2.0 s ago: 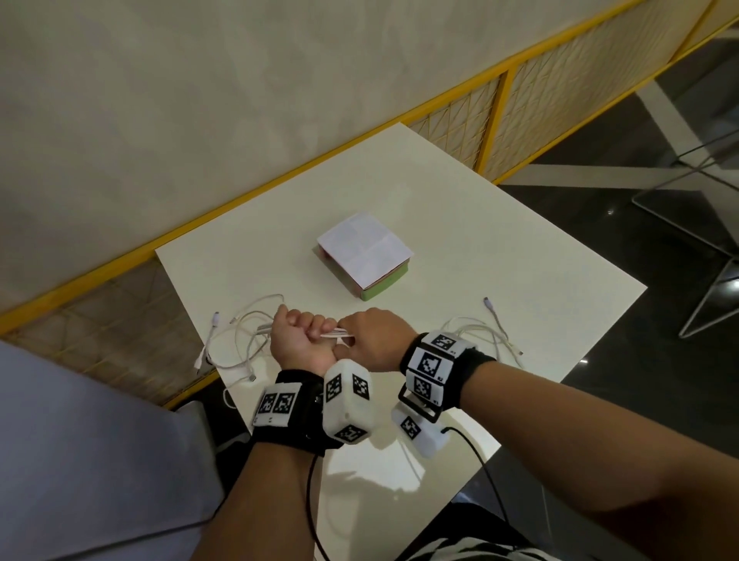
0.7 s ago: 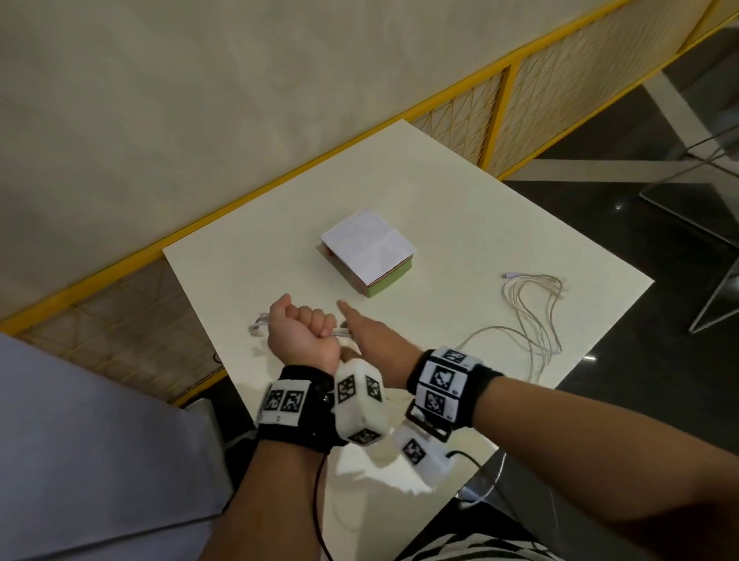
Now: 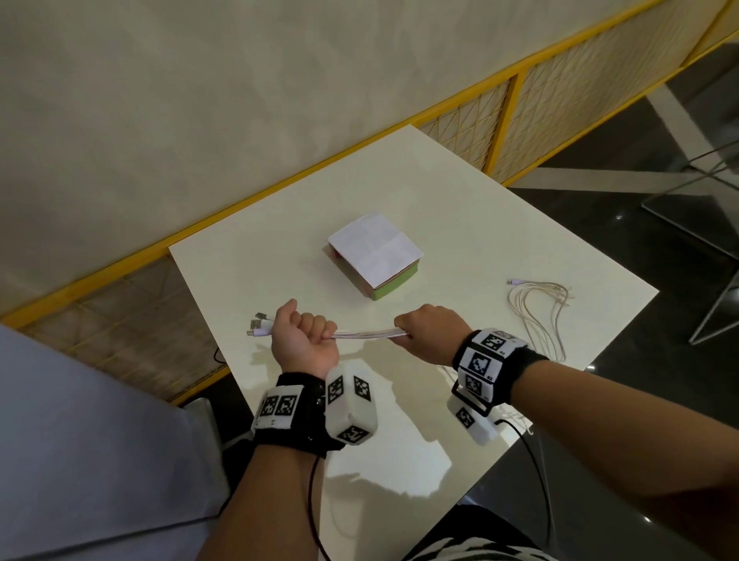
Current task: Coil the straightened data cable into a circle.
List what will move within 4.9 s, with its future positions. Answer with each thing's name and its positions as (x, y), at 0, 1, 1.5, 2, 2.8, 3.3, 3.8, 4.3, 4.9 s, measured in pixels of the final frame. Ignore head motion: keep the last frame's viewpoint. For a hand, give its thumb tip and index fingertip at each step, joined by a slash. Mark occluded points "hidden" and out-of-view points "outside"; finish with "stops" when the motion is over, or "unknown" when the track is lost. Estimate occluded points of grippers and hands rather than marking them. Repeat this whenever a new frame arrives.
bunch of white data cables: (369, 335) (393, 319) (396, 304) (381, 315) (379, 318) (370, 314) (358, 324) (353, 339) (373, 327)
left hand: (299, 305)/(292, 334) (283, 313)/(280, 305) (357, 310)/(371, 324) (405, 331)/(384, 313) (392, 314)/(380, 340) (381, 310)/(390, 312) (372, 306)/(382, 307) (350, 315)/(360, 323) (359, 303)/(385, 341)
right hand: (393, 333)/(410, 338) (375, 315)/(389, 324) (377, 284)/(392, 301) (368, 271)/(377, 295) (370, 262)/(383, 293) (366, 261)/(365, 290) (364, 391)/(384, 406) (404, 357)/(420, 357) (379, 317)/(368, 285)

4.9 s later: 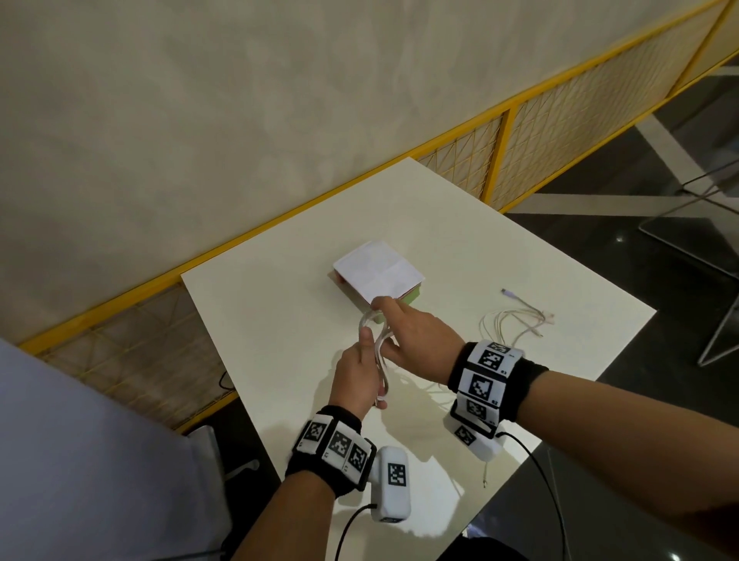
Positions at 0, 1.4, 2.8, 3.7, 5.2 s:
bunch of white data cables: (378, 347) (382, 338) (354, 342) (378, 351) (368, 331)
left hand: (364, 324)/(389, 361) (404, 369)/(400, 374) (377, 338)/(375, 347) (369, 324)/(393, 361) (393, 345)/(399, 348)
right hand: (383, 338)/(372, 307) (384, 321)/(371, 312) (407, 404)/(429, 410) (391, 336)/(378, 301) (386, 318)/(359, 306)

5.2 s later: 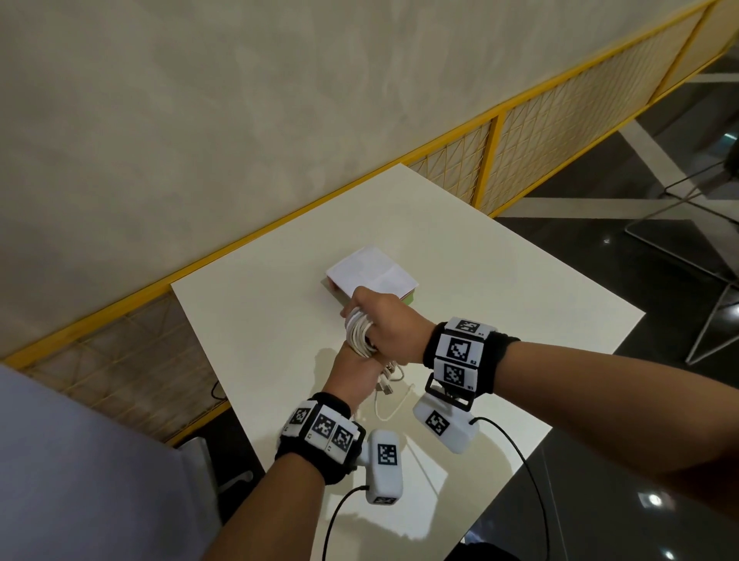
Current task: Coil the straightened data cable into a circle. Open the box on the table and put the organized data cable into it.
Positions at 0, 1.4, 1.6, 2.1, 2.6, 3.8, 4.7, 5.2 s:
bunch of white data cables: (363, 340) (348, 354) (366, 361) (374, 359) (367, 354) (357, 305) (373, 307) (373, 309)
green drawer of white-topped box: (408, 298) (408, 298) (408, 298) (408, 298) (408, 298) (408, 298) (410, 313) (418, 326)
left hand: (388, 353)/(395, 356) (368, 355)/(363, 377) (385, 358)/(378, 382) (415, 382)/(400, 385) (402, 379)/(396, 371) (367, 321)/(359, 326) (375, 325)/(366, 326) (375, 324)/(369, 327)
right hand: (381, 326)/(353, 315) (414, 369)/(401, 374) (395, 354)/(386, 347) (380, 349)/(366, 319) (374, 348)/(353, 332) (411, 331)/(401, 306) (429, 337)/(425, 335) (443, 350)/(440, 347)

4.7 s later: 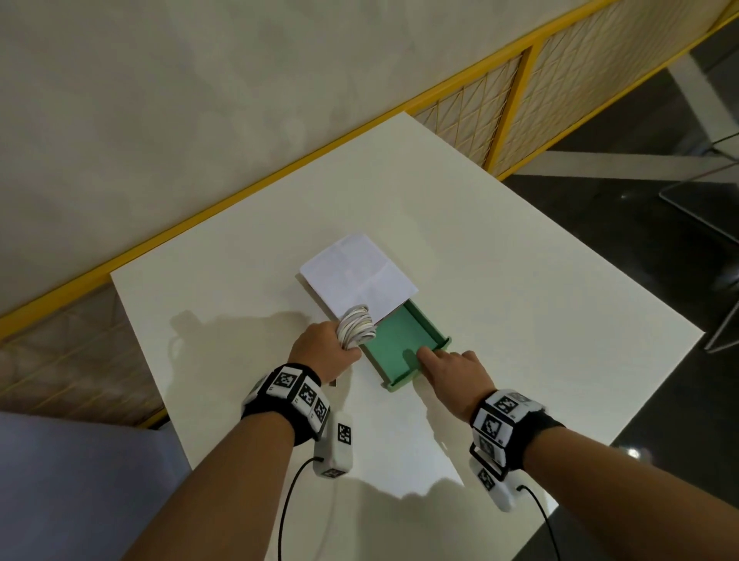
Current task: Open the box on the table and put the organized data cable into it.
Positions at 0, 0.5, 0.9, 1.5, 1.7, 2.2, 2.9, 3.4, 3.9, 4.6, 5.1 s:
bunch of white data cables: (354, 329) (355, 330) (398, 364) (406, 369) (411, 342) (396, 335) (391, 333) (385, 324) (389, 329) (387, 334) (386, 336)
green drawer of white-topped box: (403, 344) (414, 353) (406, 340) (406, 340) (406, 340) (406, 340) (406, 340) (406, 340) (406, 340) (396, 336) (389, 338)
left hand: (357, 350)/(344, 355) (357, 351)/(349, 355) (379, 361)/(378, 370) (389, 379)/(394, 364) (396, 359)/(405, 303) (367, 333)/(354, 307) (369, 348)/(354, 339) (377, 326)/(357, 320) (382, 349)/(356, 336) (363, 338)/(355, 313) (355, 336)/(354, 310)
right hand: (427, 364)/(422, 359) (444, 384)/(441, 377) (383, 379)/(391, 339) (397, 378)/(415, 383) (424, 359)/(434, 358) (421, 339)/(426, 339) (412, 347)/(416, 333) (394, 327)/(399, 311) (375, 347)/(405, 303) (381, 354)/(390, 321) (407, 342)/(397, 311)

